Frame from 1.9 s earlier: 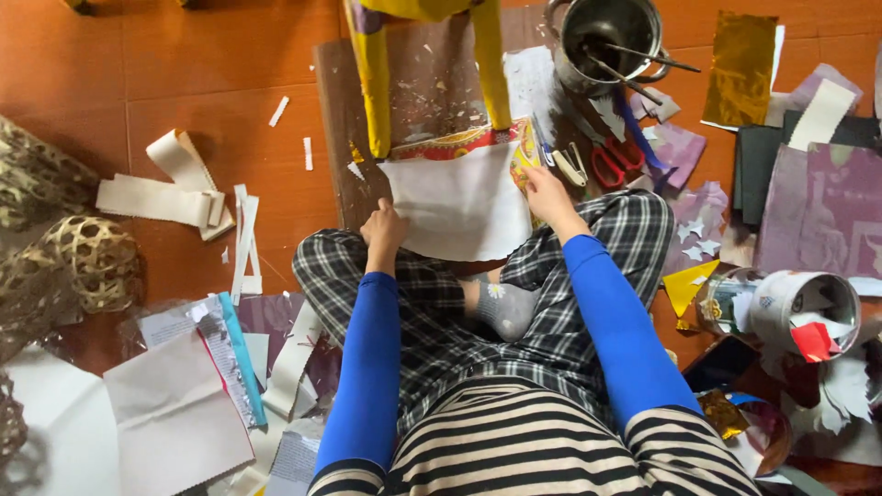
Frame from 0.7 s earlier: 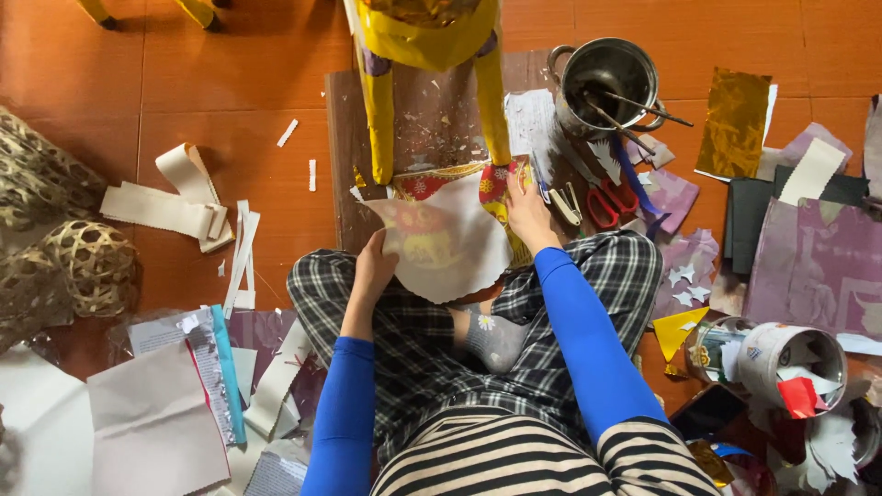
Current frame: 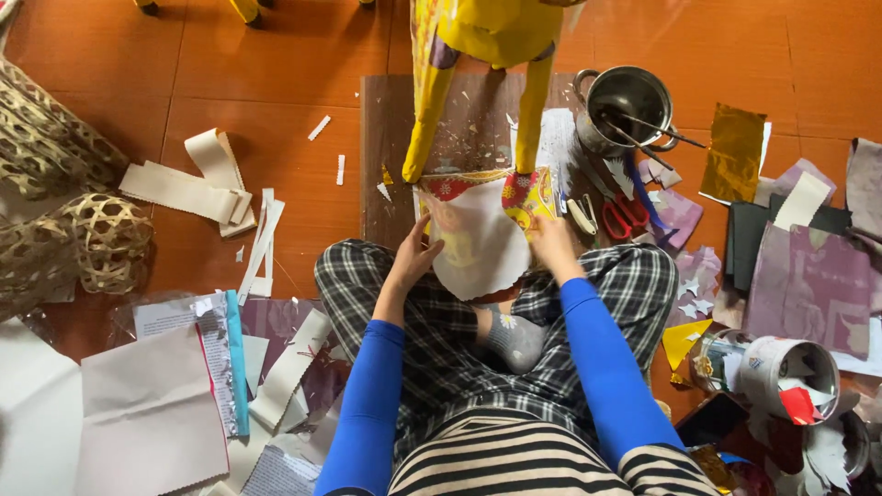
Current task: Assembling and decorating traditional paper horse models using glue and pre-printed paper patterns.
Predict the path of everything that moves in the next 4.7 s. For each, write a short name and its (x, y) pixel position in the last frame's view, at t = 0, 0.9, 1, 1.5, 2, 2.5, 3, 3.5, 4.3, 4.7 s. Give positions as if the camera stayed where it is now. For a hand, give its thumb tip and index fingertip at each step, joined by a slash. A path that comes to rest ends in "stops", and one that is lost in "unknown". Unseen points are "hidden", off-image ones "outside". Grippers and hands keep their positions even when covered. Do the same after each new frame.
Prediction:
red and yellow printed paper panel with white back: (480, 231) (481, 225) (485, 227) (478, 247) (470, 243) (426, 259) (420, 273) stops
left hand: (444, 242)/(429, 211) (462, 258)/(461, 250) (465, 261)/(463, 254) (425, 225)/(431, 221) (428, 226)/(434, 221) (414, 219)/(422, 209) (395, 208)/(411, 203) (396, 210)/(410, 203) (403, 219)/(415, 212) (408, 220)/(417, 212)
right hand: (533, 231)/(537, 215) (416, 233)/(423, 222) (421, 239)/(428, 230) (465, 256)/(467, 249) (462, 267)/(462, 259) (431, 303)/(430, 295) (436, 305)/(432, 298) (445, 283)/(443, 275) (432, 289)/(436, 286) (433, 285)/(435, 275)

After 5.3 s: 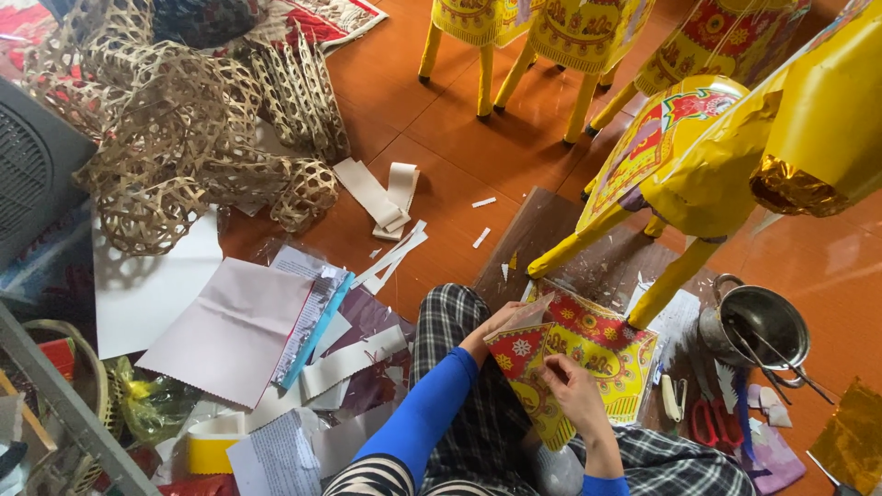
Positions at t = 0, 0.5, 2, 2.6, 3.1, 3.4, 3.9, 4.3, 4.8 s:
red and yellow printed paper panel with white back: (526, 365) (531, 365) (559, 365) (615, 296) (653, 257) (657, 256) (661, 255) (660, 253) (669, 256)
left hand: (541, 311)/(551, 313) (542, 308)/(554, 309) (530, 290)/(538, 292) (579, 221)/(582, 220) (611, 176)/(615, 179) (619, 170)/(624, 176) (618, 165)/(626, 175) stops
right hand: (540, 367)/(543, 363) (540, 366)/(546, 363) (596, 348)/(588, 346) (718, 296)/(711, 282) (753, 251)/(748, 244) (761, 247)/(750, 242) (782, 241)/(770, 235) (788, 237)/(771, 231) (793, 246)/(779, 243)

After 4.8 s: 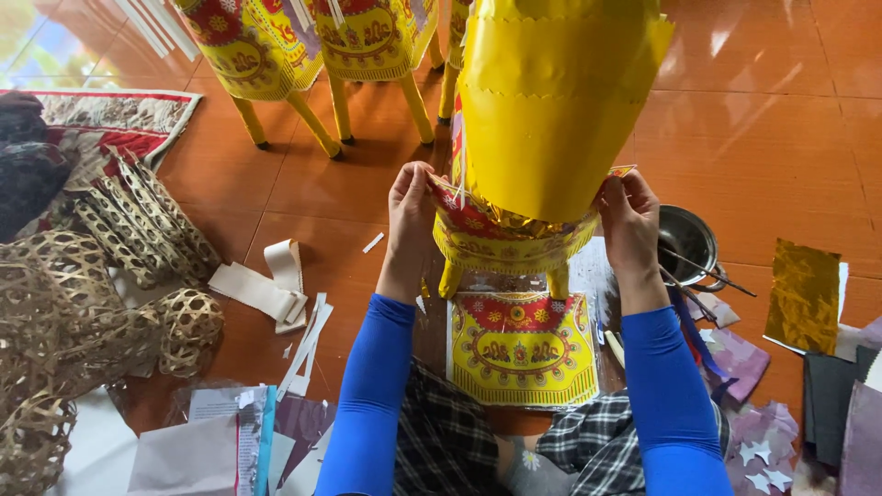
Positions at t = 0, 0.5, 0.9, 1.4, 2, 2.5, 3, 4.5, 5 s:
yellow paper horse model: (521, 154) (521, 154) (521, 154) (521, 154) (521, 154) (521, 154) (521, 154) (457, 165) (452, 172)
red and yellow printed paper panel with white back: (510, 242) (502, 247) (501, 250) (498, 250) (490, 256) (495, 250) (480, 229) (472, 240) (485, 247)
left hand: (417, 168)/(429, 172) (408, 170)/(420, 177) (439, 157)/(448, 161) (453, 154)/(454, 157) (453, 149)/(453, 154) (458, 142)/(454, 137) (460, 151)/(452, 144) (396, 232)/(418, 232) (405, 266)/(409, 261)
right hand: (613, 177)/(601, 179) (601, 169)/(588, 171) (585, 167)/(577, 158) (571, 171)/(572, 164) (598, 158)/(579, 150) (572, 153)/(571, 134) (578, 200)/(571, 194) (519, 244)/(531, 208) (553, 272)/(557, 257)

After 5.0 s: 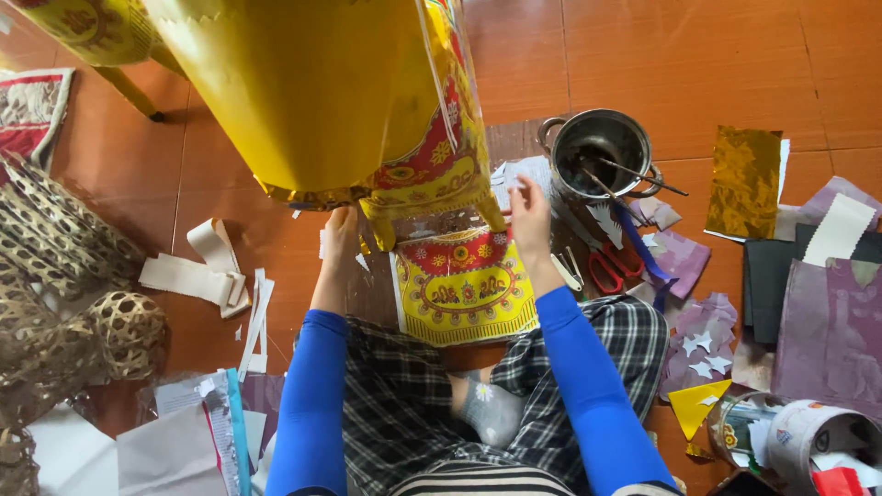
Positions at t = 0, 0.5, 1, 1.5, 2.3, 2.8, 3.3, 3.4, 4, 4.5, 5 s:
yellow paper horse model: (386, 96) (400, 104) (400, 104) (400, 104) (400, 104) (400, 104) (400, 104) (400, 104) (394, 108) (388, 103) (423, 81)
left hand: (358, 211)/(362, 205) (446, 235)/(450, 221) (516, 260)/(519, 236) (380, 271)/(389, 260) (391, 282)/(405, 272) (395, 284)/(407, 275) (393, 232)/(401, 221) (397, 213)/(403, 203) (412, 194)/(410, 169) stops
right hand: (513, 190)/(515, 173) (501, 166)/(506, 150) (525, 194)/(525, 181) (540, 291)/(537, 280) (498, 264)/(508, 243) (470, 325)/(475, 312) (497, 372)/(493, 353) (495, 363)/(493, 346) (500, 368)/(500, 357) (492, 363)/(490, 351) (479, 191)/(465, 186)

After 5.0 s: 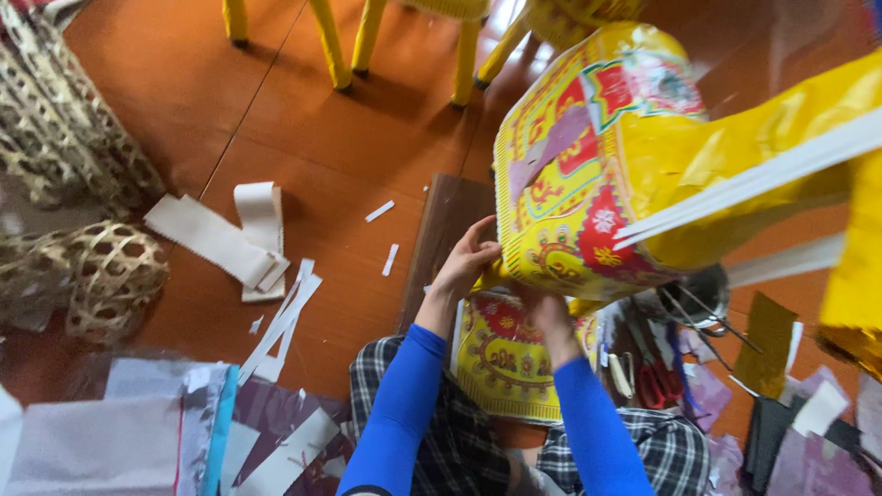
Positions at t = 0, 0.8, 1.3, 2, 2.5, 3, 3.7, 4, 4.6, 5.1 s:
yellow paper horse model: (620, 172) (637, 156) (643, 189) (643, 189) (640, 160) (618, 170) (618, 170) (618, 170) (603, 152) (596, 142)
red and yellow printed paper panel with white back: (576, 255) (575, 254) (597, 247) stops
left hand: (497, 249)/(494, 220) (511, 212)/(512, 177) (445, 282)/(444, 262) (486, 352)/(485, 326) (543, 246)/(509, 198) (476, 270)/(464, 240) (460, 312)/(458, 310) (501, 266)/(504, 252) (484, 247)/(496, 229) (440, 272)/(453, 265)
right hand: (543, 267)/(526, 254) (559, 196)/(527, 184) (550, 326)/(532, 315) (531, 382)/(520, 374) (530, 371)/(519, 364) (528, 377)/(517, 368) (522, 389)/(519, 376) (521, 381)/(513, 374) (516, 384)/(508, 377) (514, 378)/(510, 369)

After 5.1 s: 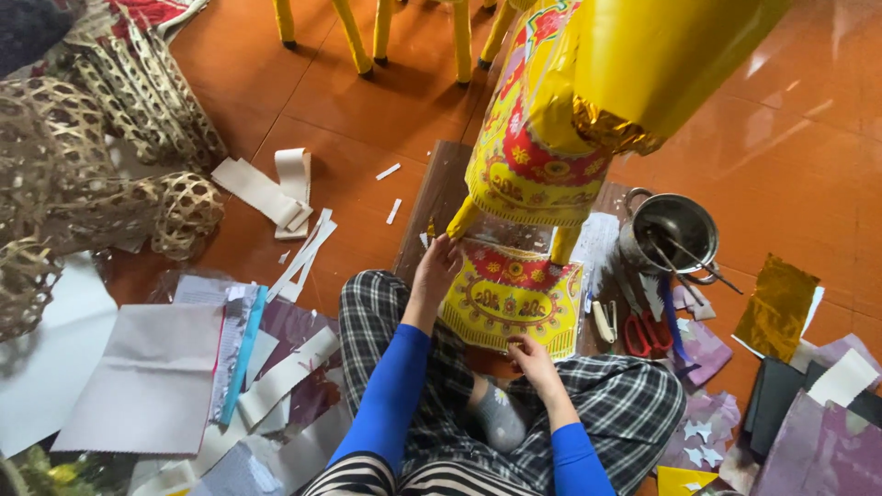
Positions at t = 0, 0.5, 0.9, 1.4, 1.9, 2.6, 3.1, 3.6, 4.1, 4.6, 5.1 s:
yellow paper horse model: (554, 110) (554, 110) (554, 110) (559, 107) (563, 116) (565, 149) stops
blue foil paper strip: (670, 314) (670, 314) (670, 314) (670, 314) (670, 314) (670, 314) (670, 314) (670, 314) (670, 314) (695, 361) (697, 405)
left hand: (433, 239)/(447, 235) (426, 252)/(438, 248) (438, 245)/(444, 238) (484, 210)/(475, 199) (475, 228)/(470, 193) (431, 231)/(435, 224) (298, 295)/(292, 293) (354, 267)/(363, 266) (456, 304)/(460, 297) (465, 322)/(466, 314) (500, 343)/(507, 323)
right hand: (508, 345)/(506, 338) (508, 347)/(505, 337) (554, 272)/(556, 260) (558, 234)/(579, 218) (563, 243)/(582, 227) (548, 345)/(554, 332) (605, 346)/(608, 350) (638, 372)/(640, 369) (743, 491)/(741, 494) (691, 394)/(698, 397) (620, 387)/(626, 379)

